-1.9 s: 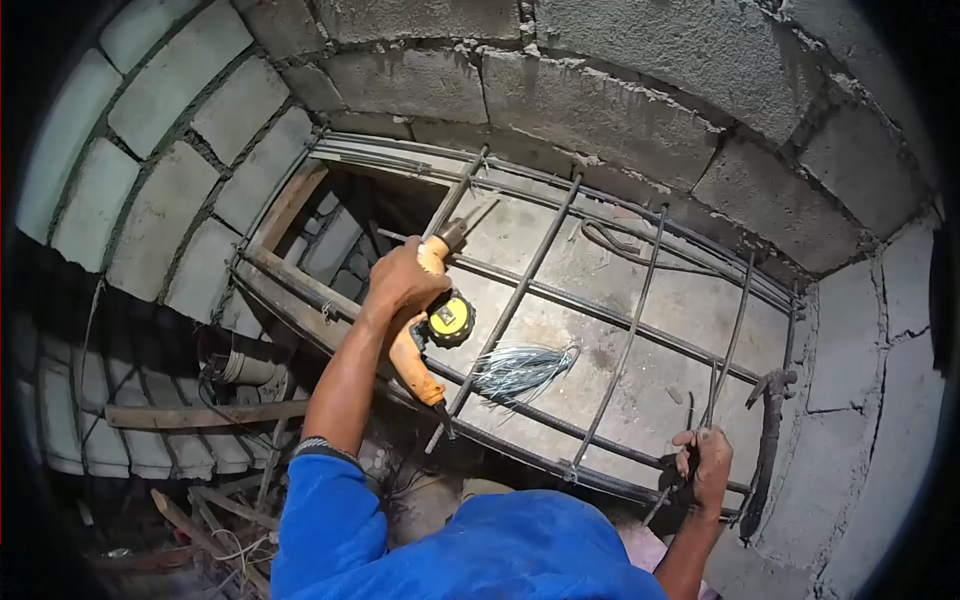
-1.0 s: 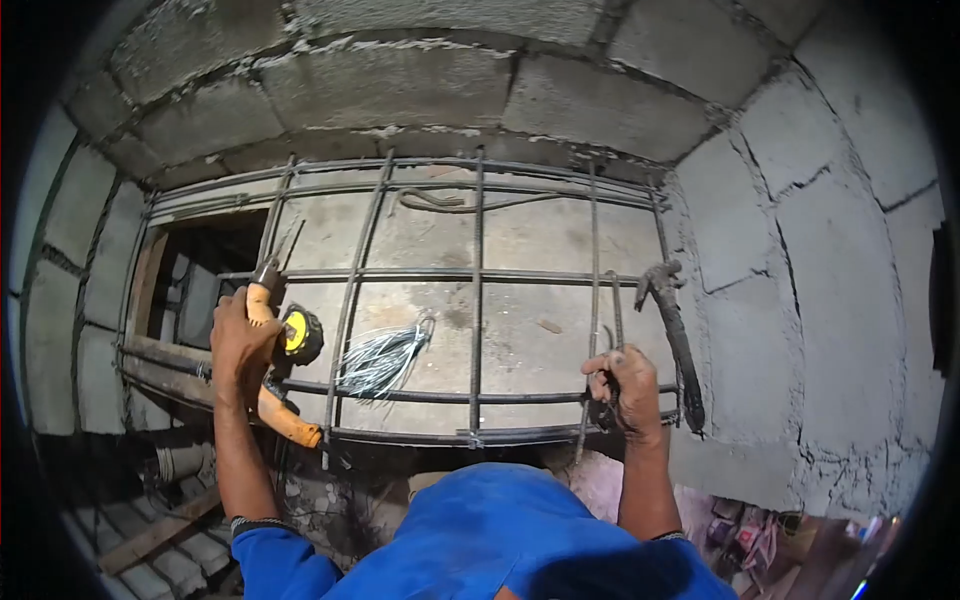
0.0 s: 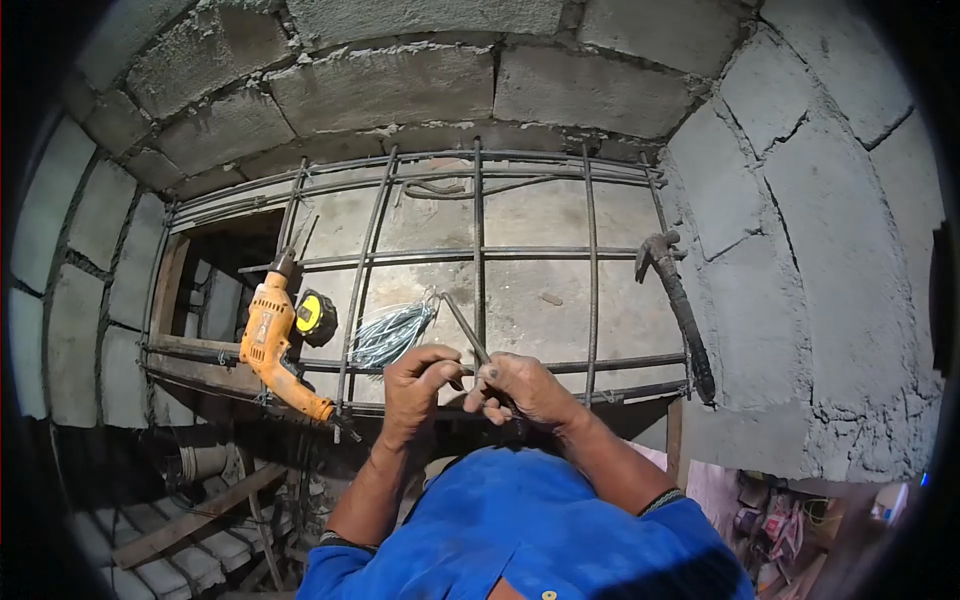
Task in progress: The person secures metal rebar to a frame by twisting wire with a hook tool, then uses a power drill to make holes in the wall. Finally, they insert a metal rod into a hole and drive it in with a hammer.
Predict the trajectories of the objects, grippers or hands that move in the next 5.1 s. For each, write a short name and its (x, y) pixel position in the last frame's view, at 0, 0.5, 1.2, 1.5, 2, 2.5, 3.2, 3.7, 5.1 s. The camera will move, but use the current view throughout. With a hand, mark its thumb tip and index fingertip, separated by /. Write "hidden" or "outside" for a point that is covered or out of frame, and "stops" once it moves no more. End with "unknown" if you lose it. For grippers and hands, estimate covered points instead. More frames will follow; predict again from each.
metal hook tool: (485, 358) (473, 365) (494, 355) (519, 318) (555, 296) (566, 317) (560, 302) (531, 301) (530, 286)
thin tie wire: (462, 375) (426, 371) (458, 355) (472, 309) (434, 231) (481, 245) (493, 256) (483, 252) (483, 251)
left hand: (453, 366)/(456, 358) (432, 378)/(432, 359) (444, 334)/(447, 333) (476, 309)/(467, 287) (426, 249)/(420, 249) (465, 240)/(461, 239) (473, 249)/(471, 246) (464, 228)/(458, 231) (469, 236)/(506, 248)
right hand: (487, 365)/(476, 386) (478, 370)/(474, 387) (484, 367)/(487, 379) (503, 325)/(499, 334) (557, 315)/(554, 295) (573, 330)/(568, 315) (567, 312)/(562, 298) (535, 299)/(527, 299) (528, 293)/(525, 296)

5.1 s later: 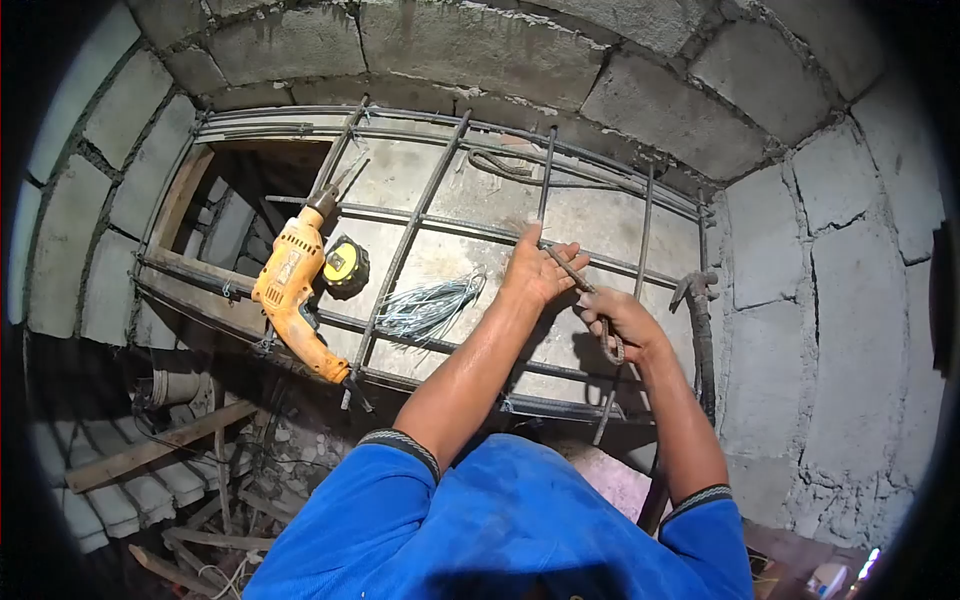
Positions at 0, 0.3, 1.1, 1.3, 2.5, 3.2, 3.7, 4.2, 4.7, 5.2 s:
metal hook tool: (588, 292) (609, 265) (609, 261) (603, 211) (563, 193) (614, 219) (583, 304) (558, 311) (540, 292) (564, 308)
left hand: (534, 225)/(563, 246) (557, 235)/(563, 237) (524, 235)/(553, 240) (525, 237)/(555, 247) (548, 246)/(540, 231) (548, 244)/(520, 214) (550, 235)/(523, 214) (551, 225)/(522, 213) (557, 242)/(529, 223) (558, 190)/(533, 217)
right hand: (587, 299)/(578, 300) (628, 293)/(630, 292) (621, 263)/(627, 252) (606, 211)/(629, 216) (594, 233)/(575, 210) (624, 159)/(634, 178) (620, 309)/(627, 306) (561, 326)/(577, 321) (527, 303)/(537, 320) (562, 333)/(576, 322)

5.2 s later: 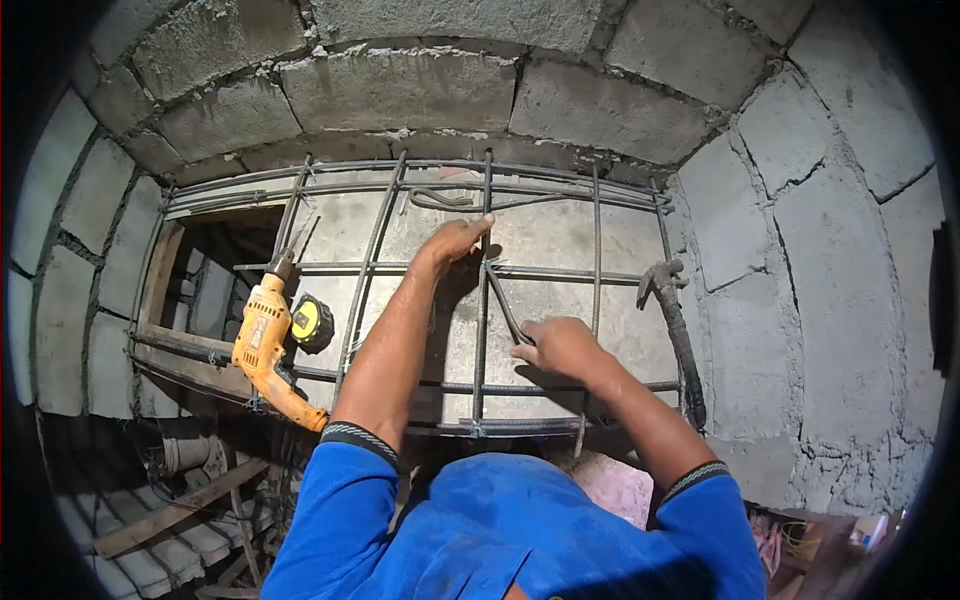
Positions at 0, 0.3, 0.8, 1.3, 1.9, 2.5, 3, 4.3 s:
metal hook tool: (514, 330) (534, 273) (562, 230) (631, 225) (653, 330) (643, 330) (643, 327) (547, 194)
left hand: (492, 215)/(478, 245) (480, 224)/(474, 242) (481, 244)/(473, 241) (504, 271)/(473, 262) (493, 276)/(477, 264) (538, 189)/(513, 161) (494, 176)/(474, 153) (470, 152)/(473, 153)
right hand: (516, 355)/(531, 342) (549, 278)/(548, 273) (559, 235)/(575, 236) (635, 240)/(619, 256) (658, 346)/(642, 356) (648, 342)/(635, 356) (648, 345)/(639, 352) (546, 204)/(551, 208)

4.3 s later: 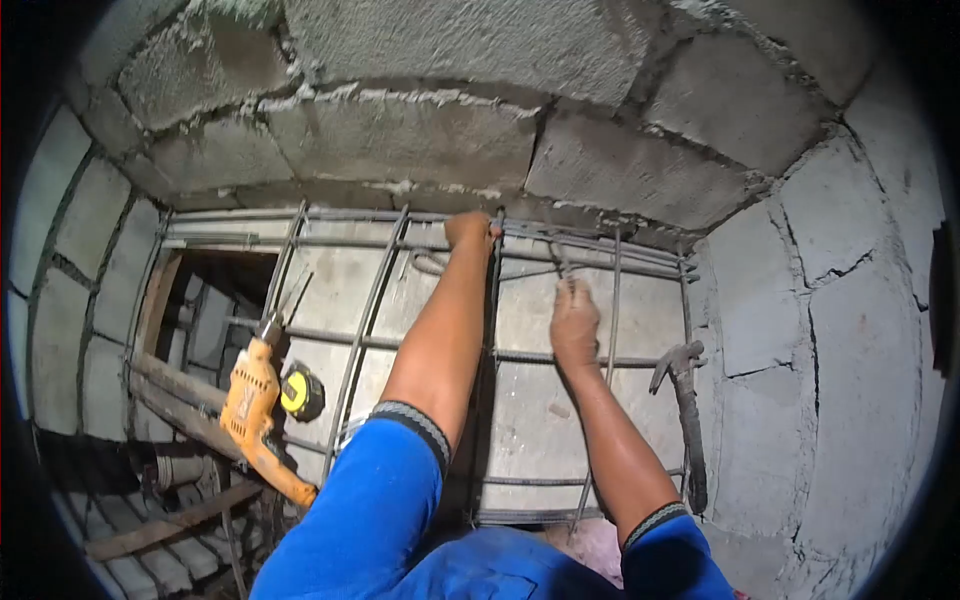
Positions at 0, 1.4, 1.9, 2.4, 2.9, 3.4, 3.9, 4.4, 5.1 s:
metal hook tool: (564, 273) (663, 428) (538, 427) (563, 424) (643, 419) (561, 408) (513, 446) (537, 457) (553, 425)
bundle of tie wires: hidden (381, 407) (472, 475) (490, 459) (399, 419) (393, 414) stops
thin tie wire: hidden hidden hidden (534, 441) (590, 433) (516, 433) (492, 445) (508, 457) (515, 405)
left hand: (480, 208)/(484, 210) (399, 416)/(386, 379) (488, 492)/(494, 442) (493, 492)/(491, 446) (419, 422)/(402, 393) (492, 417)/(523, 425) (473, 422)/(488, 417) (481, 453)/(496, 437) (513, 414)/(511, 403)
right hand: (561, 286)/(566, 288) (642, 453)/(636, 451) (512, 455)/(516, 448) (547, 445)/(548, 442) (616, 430)/(612, 434) (547, 431)/(541, 416) (501, 463)/(503, 465) (523, 471)/(521, 474) (535, 430)/(527, 438)

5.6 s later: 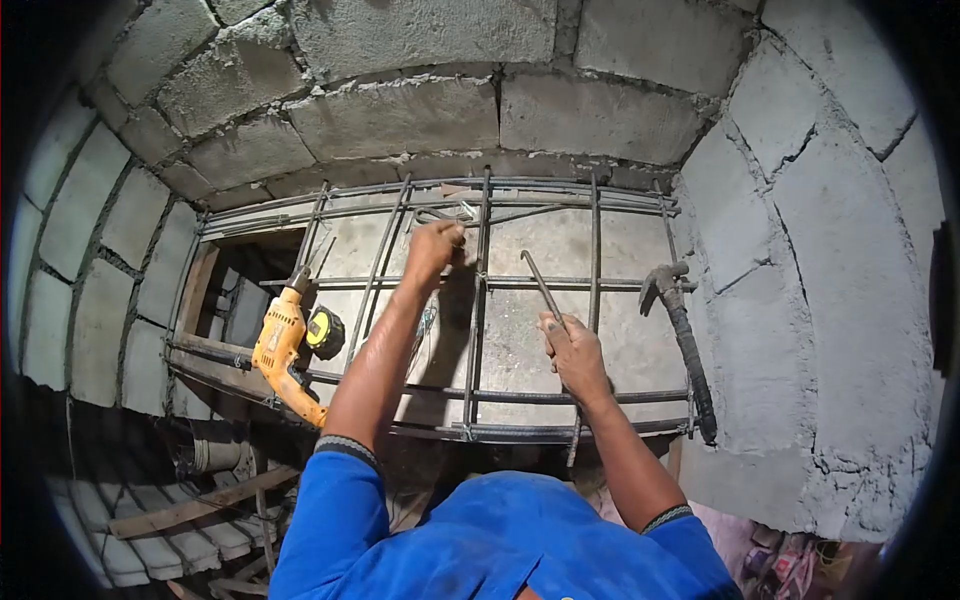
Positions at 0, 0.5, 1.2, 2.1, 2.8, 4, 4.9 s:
metal hook tool: (555, 312) (550, 288) (524, 246) (513, 228) (547, 220) (550, 203) (539, 214)
thin tie wire: (466, 211) (468, 179) (482, 186) (484, 197) hidden (484, 199) (490, 202)
left hand: (462, 226)/(464, 230) (458, 186)/(457, 182) (477, 188)/(478, 188) (475, 180)/(487, 201) (493, 198)/(504, 198) (486, 189)/(503, 192) (492, 232)/(475, 208)
right hand: (549, 321)/(543, 325) (548, 298)/(546, 297) (522, 247)/(529, 238) (516, 227)/(515, 226) (557, 226)/(561, 219) (551, 197)/(573, 196) (557, 223)/(562, 225)

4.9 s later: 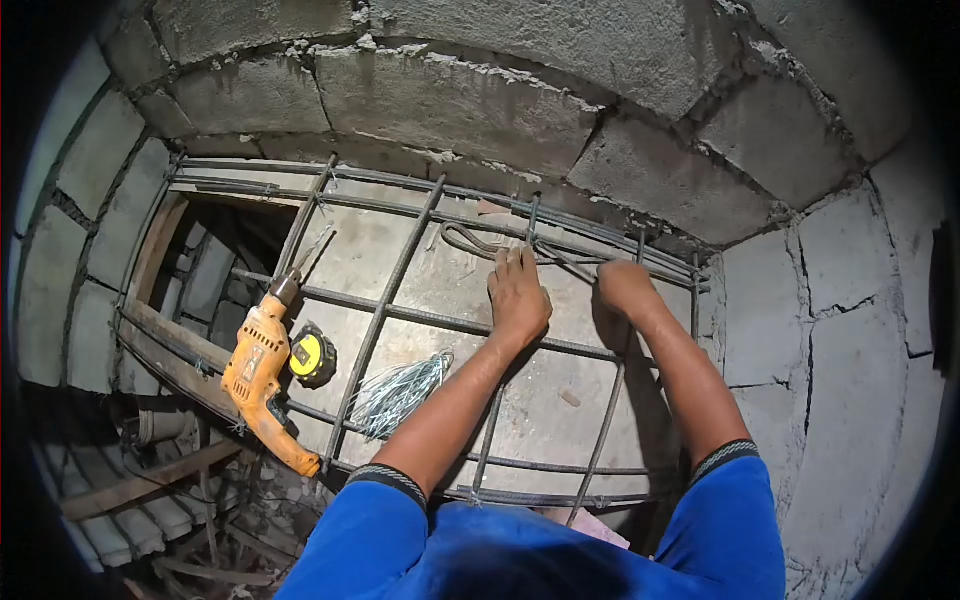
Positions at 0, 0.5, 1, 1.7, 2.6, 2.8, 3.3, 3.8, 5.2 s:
metal hook tool: (585, 267) (577, 294) (575, 271) (607, 223) (702, 255) (713, 291) (699, 353) (576, 370) (661, 303)
bundle of tie wires: (399, 394) (399, 394) (399, 394) (399, 394) (399, 394) (399, 394) (399, 394) (416, 402) (414, 419)
left hand: (537, 281)/(523, 248) (526, 277)/(527, 244) (524, 280)/(524, 246) (526, 279)/(524, 250) (541, 242)/(519, 241) (533, 242)/(527, 244) (432, 359)/(425, 343) (438, 386)/(427, 362) (450, 420)/(448, 385)
right hand: (603, 285)/(605, 286) (581, 315)/(594, 302) (578, 285)/(581, 280) (618, 221)/(627, 233) (712, 272)/(691, 285) (716, 303)/(695, 311) (684, 357)/(676, 373) (551, 377)/(549, 373) (633, 307)/(625, 316)

